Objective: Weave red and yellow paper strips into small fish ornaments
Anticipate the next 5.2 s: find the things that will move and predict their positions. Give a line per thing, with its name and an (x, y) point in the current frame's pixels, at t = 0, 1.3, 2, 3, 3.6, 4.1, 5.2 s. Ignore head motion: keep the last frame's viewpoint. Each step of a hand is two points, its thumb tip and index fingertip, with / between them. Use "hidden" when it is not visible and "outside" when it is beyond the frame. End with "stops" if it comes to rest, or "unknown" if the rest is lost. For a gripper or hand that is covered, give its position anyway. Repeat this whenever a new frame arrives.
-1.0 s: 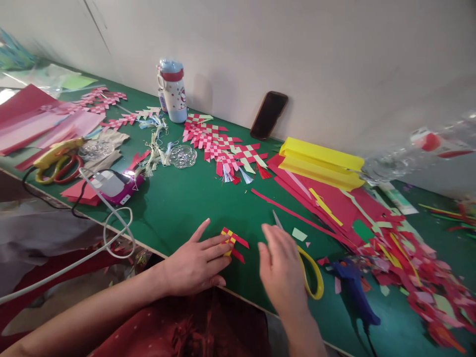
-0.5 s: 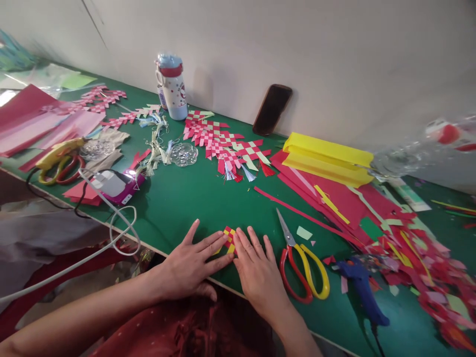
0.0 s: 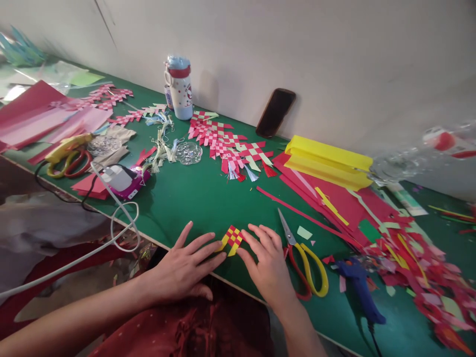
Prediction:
red and yellow woven paper fish: (233, 238) (233, 239) (229, 236) (220, 195) (208, 173) (208, 173) (218, 180)
left hand: (213, 295)/(226, 255) (227, 268)/(234, 252) (204, 236)/(215, 231) (219, 189)/(218, 187) (208, 165)/(204, 163) (208, 168)/(206, 164) (215, 178)/(215, 167)
right hand: (240, 247)/(240, 231) (270, 259)/(264, 244) (248, 255)/(234, 239) (256, 240)/(249, 226) (236, 161)/(239, 154) (258, 152)/(262, 147) (271, 158)/(272, 155)

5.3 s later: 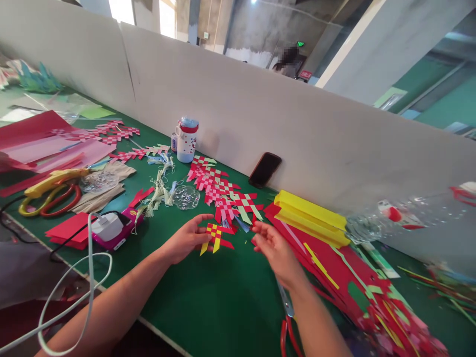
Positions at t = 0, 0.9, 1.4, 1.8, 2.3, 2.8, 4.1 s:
red and yellow woven paper fish: (216, 235) (224, 249) (227, 251) (225, 254) (222, 259) (219, 273) (227, 281)
left hand: (214, 234)/(213, 218) (224, 250)/(223, 229) (226, 249)/(222, 230) (225, 251)/(221, 229) (219, 245)/(214, 228) (210, 254)/(221, 240) (188, 196)/(187, 190)
right hand: (254, 232)/(253, 223) (233, 250)/(231, 245) (235, 251)/(236, 246) (233, 252)/(230, 252) (227, 254)/(224, 257) (248, 263)/(247, 252) (247, 308)/(243, 299)

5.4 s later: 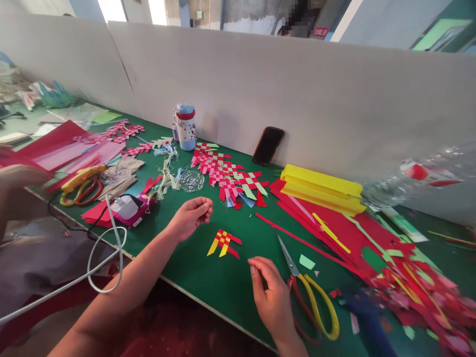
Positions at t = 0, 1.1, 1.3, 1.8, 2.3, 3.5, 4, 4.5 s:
blue hot glue gun: (367, 315) (369, 317) (374, 317) hidden hidden (276, 277) (273, 293) (273, 305)
small pink paper scrap: hidden hidden hidden hidden hidden (285, 252) (289, 261) (356, 274)
left hand: (212, 204)/(211, 206) (214, 215)/(213, 211) (215, 216)/(215, 211) (217, 217)/(215, 215) (233, 246)/(232, 246) (278, 311)/(272, 311) (266, 335)/(263, 337) (257, 336)/(252, 342)
right hand: (255, 270)/(248, 264) (365, 321)/(377, 311) (374, 325)/(383, 314) unknown

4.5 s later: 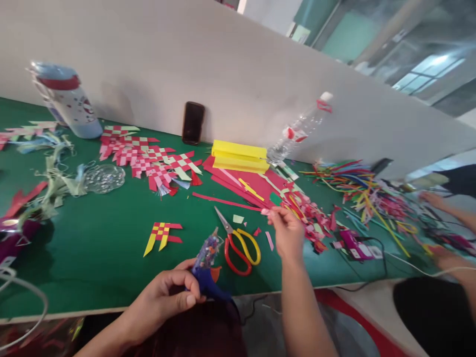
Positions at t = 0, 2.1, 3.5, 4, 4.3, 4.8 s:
tiny plastic craft eye: hidden (171, 240) (169, 243) (163, 239) (164, 239) (161, 244)
left hand: (198, 298)/(196, 304) (168, 242)/(166, 232) (166, 243)/(170, 241) (161, 239)/(163, 241) (160, 240)/(163, 240) (159, 244)/(158, 246)

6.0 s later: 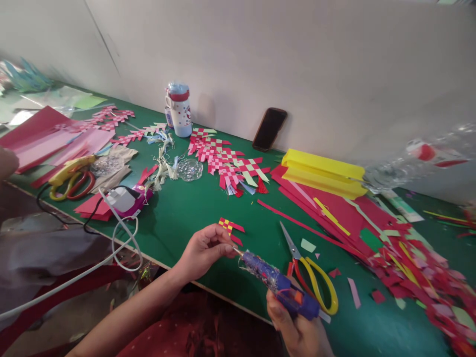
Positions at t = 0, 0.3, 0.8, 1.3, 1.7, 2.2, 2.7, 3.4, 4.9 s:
blue hot glue gun: (280, 285) (283, 285) (280, 285) (329, 280) (372, 298) (365, 297) stops
tiny plastic craft eye: (234, 247) (234, 245) (234, 245) (235, 245) (221, 233) (232, 230) hidden hidden hidden
left hand: (236, 247)/(228, 244) (237, 246)/(228, 242) (236, 245)/(226, 241) (235, 243)/(225, 238) (221, 232)/(215, 231) (232, 229)/(223, 225) (218, 217)/(223, 215) (216, 218)/(224, 214) (216, 258)/(220, 234)
right hand: (272, 299)/(264, 297) (272, 299)/(269, 311) (272, 299)/(266, 303) (320, 287)/(321, 274) (362, 298)/(386, 296) (281, 255)/(278, 243) (239, 229)/(233, 222) (239, 231)/(233, 225) (225, 229)/(222, 218)

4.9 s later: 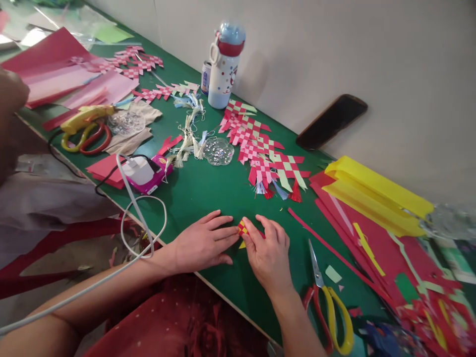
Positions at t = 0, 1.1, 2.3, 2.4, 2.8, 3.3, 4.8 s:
red and yellow woven paper fish: (243, 231) (243, 231) (260, 234) (261, 235) (277, 249) (284, 260) (280, 257)
left hand: (232, 263)/(241, 237) (232, 262)/(240, 237) (233, 239)/(238, 229) (240, 233)/(244, 221) (269, 245)/(276, 224) (293, 262)/(276, 252) (293, 248)/(276, 248)
right hand: (247, 233)/(244, 219) (247, 233)/(243, 220) (274, 234)/(271, 220) (281, 235)/(276, 222) (310, 249)/(297, 233) (449, 323)/(437, 326) (285, 257)/(280, 268)

